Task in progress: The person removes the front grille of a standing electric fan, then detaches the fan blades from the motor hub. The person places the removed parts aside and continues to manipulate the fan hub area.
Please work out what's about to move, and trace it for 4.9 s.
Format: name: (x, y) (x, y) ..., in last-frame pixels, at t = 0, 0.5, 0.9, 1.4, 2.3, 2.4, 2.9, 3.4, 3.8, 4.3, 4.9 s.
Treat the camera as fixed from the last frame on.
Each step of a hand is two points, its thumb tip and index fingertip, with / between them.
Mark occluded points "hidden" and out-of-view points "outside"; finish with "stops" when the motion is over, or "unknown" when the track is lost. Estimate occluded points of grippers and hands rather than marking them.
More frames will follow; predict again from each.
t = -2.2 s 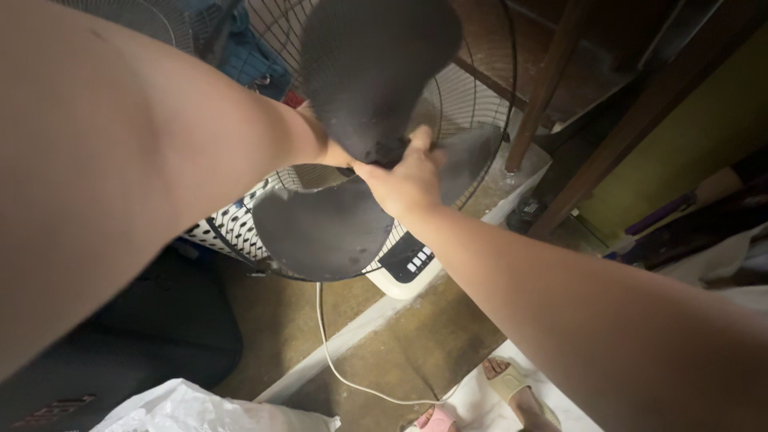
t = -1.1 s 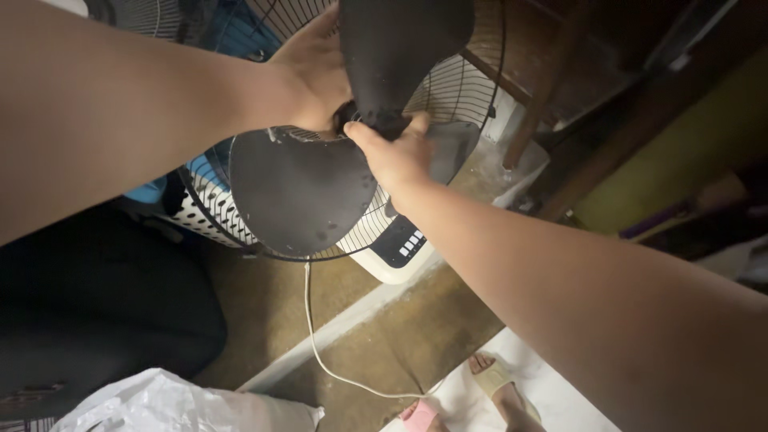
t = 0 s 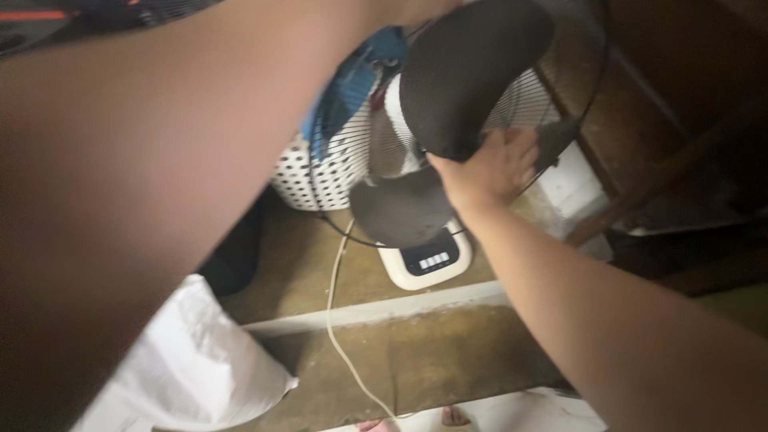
black three-blade fan propeller: (450, 150) (458, 161) (463, 164) (471, 151) (482, 195) (496, 220) (717, 132) outside outside outside outside
black wire rear grille: (444, 102) (464, 119) (474, 121) (472, 117) (466, 130) (466, 109) (461, 123) (461, 123) (461, 123) (461, 123) (451, 114)
black plastic lock nut: hidden hidden hidden hidden hidden hidden hidden hidden (462, 143) (462, 143) (444, 137)
white fan base with motor: (414, 222) (437, 235) (454, 238) (439, 215) (426, 202) (425, 183) (416, 194) stops
left hand: (399, 35)/(428, 22) (404, 39)/(427, 30) (407, 61)/(424, 55) (421, 84)/(439, 83) (470, 141)/(476, 146) (472, 145)/(477, 150) (437, 203)/(505, 134) outside/(501, 20) outside outside (365, 58)/outside
right hand: (429, 156)/(487, 141) (457, 134)/(469, 165) (455, 131)/(464, 154) (459, 130)/(501, 123) (465, 183)/(507, 174) (480, 219)/(505, 210) (650, 139)/(736, 95) outside outside (485, 146)/(483, 156) (434, 124)/(435, 136)

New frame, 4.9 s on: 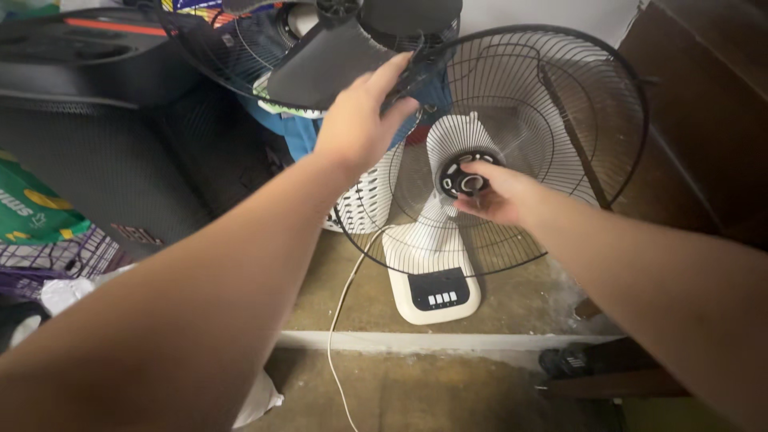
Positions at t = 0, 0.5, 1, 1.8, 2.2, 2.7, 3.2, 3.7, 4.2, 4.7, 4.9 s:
black wire rear grille: (480, 162) (475, 165) (474, 167) (484, 182) (477, 175) (474, 175) (477, 174) (478, 174) (483, 175) stops
black plastic lock nut: (472, 181) (471, 184) (471, 181) (472, 203) (471, 195) (467, 193) (473, 187) (474, 191) (471, 192) (476, 192) (480, 186)
white fan base with motor: (437, 230) (437, 230) (437, 230) (440, 247) stops
left hand: (411, 105)/(405, 56) (392, 95)/(408, 61) (402, 90)/(409, 72) (402, 88)/(411, 67) (394, 90)/(402, 66) (390, 89)/(397, 64) (428, 87)/(403, 82) (425, 78)/(407, 104) stops
right hand: (464, 168)/(463, 179) (458, 195)/(492, 165) (474, 169)/(487, 172) (480, 185)/(462, 197) (490, 194)/(464, 190) (482, 199)/(452, 197) (467, 184)/(488, 188) (484, 191)/(455, 193) (461, 193)/(485, 172) (493, 185)/(461, 190) (460, 192)/(493, 186)

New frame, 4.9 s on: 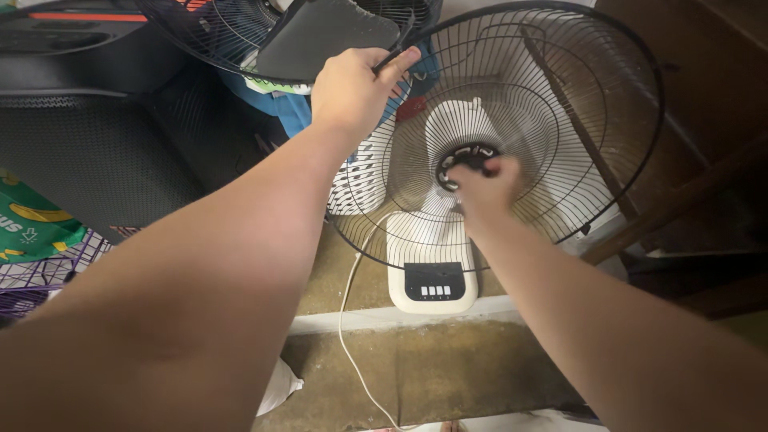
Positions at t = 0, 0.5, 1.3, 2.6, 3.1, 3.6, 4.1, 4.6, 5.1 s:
black wire rear grille: (478, 156) (480, 158) (507, 321) outside outside (287, 2) (282, 7) stops
black plastic lock nut: (473, 166) (474, 184) (555, 409) (311, 73) stops
left hand: (416, 55)/(394, 84) (413, 57)/(395, 83) (314, 242)/(338, 261) outside outside (177, 56)/(223, 8) (293, 248)/(363, 229) (297, 246)/(375, 225) (262, 115)/(213, 139)
right hand: (452, 173)/(485, 164) (457, 182)/(487, 184) (522, 407)/(571, 357) (510, 327)/(569, 235) (519, 279)/(557, 261) (654, 208)/(556, 203) (570, 224)/(498, 217) (572, 226)/(504, 223) (386, 54)/outside

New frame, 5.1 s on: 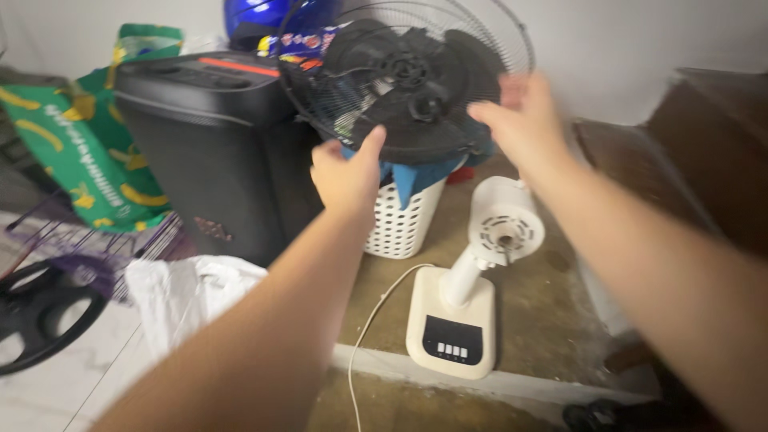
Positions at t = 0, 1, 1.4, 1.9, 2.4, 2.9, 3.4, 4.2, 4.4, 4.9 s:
black wire rear grille: (408, 68) (405, 58) (437, 40) (528, 103) (553, 223) (532, 278) (544, 271) (527, 227) stops
black plastic lock nut: (426, 107) (432, 80) (595, 49) (691, 265) outside outside outside (537, 429) (535, 431) outside
left hand: (381, 133)/(335, 145) (316, 81)/(297, 97) (278, 21)/(282, 28) (376, 1)/(390, 27) (461, 99)/(470, 82) (491, 160)/(472, 163) (496, 166)/(481, 165) (495, 135)/(484, 138) (495, 137)/(482, 140) (506, 131)/(492, 132)
right hand: (475, 111)/(504, 80) (422, 72)/(424, 74) (607, 3)/(601, 18) (662, 216)/(650, 233) (606, 371)/(606, 389) (553, 410)/(546, 431) (536, 417)/(552, 420) (527, 423)/(519, 403) (526, 429)/(516, 404) outside/(507, 414)

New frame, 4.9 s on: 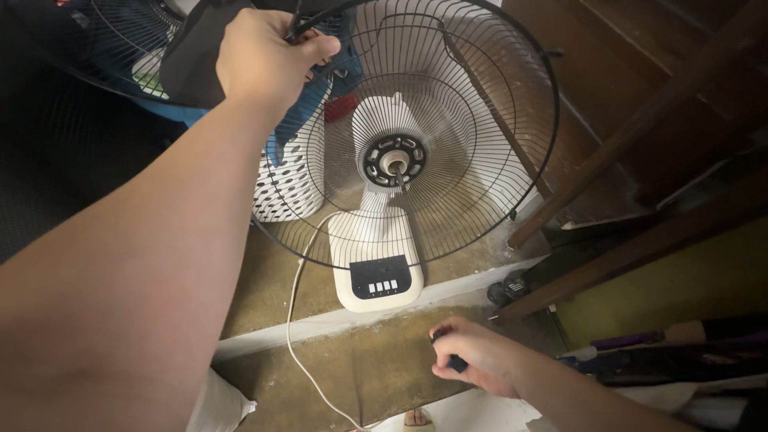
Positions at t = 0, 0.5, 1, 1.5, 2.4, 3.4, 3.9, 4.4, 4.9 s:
black plastic lock nut: (451, 354) (425, 242) (396, 177) (398, 161) (400, 162) (398, 166) (398, 155) (396, 160) (400, 155)
left hand: (331, 44)/(316, 49) (336, 39)/(317, 36) (332, 37)/(314, 33) (336, 38)/(319, 37) stops
right hand: (440, 358)/(432, 337) (426, 230)/(425, 232) (403, 151)/(398, 162) (416, 149)/(396, 176) (417, 154)/(393, 177) (407, 142)/(396, 161) (377, 154)/(418, 156) (400, 141)/(398, 153) (383, 154)/(415, 162)

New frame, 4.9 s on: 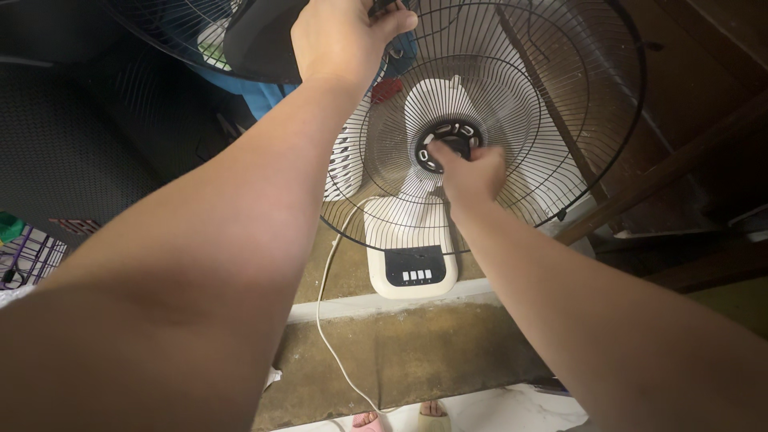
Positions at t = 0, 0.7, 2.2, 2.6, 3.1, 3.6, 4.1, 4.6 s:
left hand: (410, 22)/(386, 18) (412, 22)/(387, 22) (408, 21)/(384, 23) (409, 23)/(371, 28) (407, 24)/(375, 26) (407, 20)/(383, 19) (408, 20)/(382, 18) (410, 22)/(388, 21)
right hand: (435, 146)/(466, 157) (426, 159)/(466, 140) (446, 138)/(444, 154) (431, 153)/(472, 154) (426, 154)/(477, 142) (430, 149)/(464, 156) (431, 145)/(465, 155) (465, 132)/(444, 148)

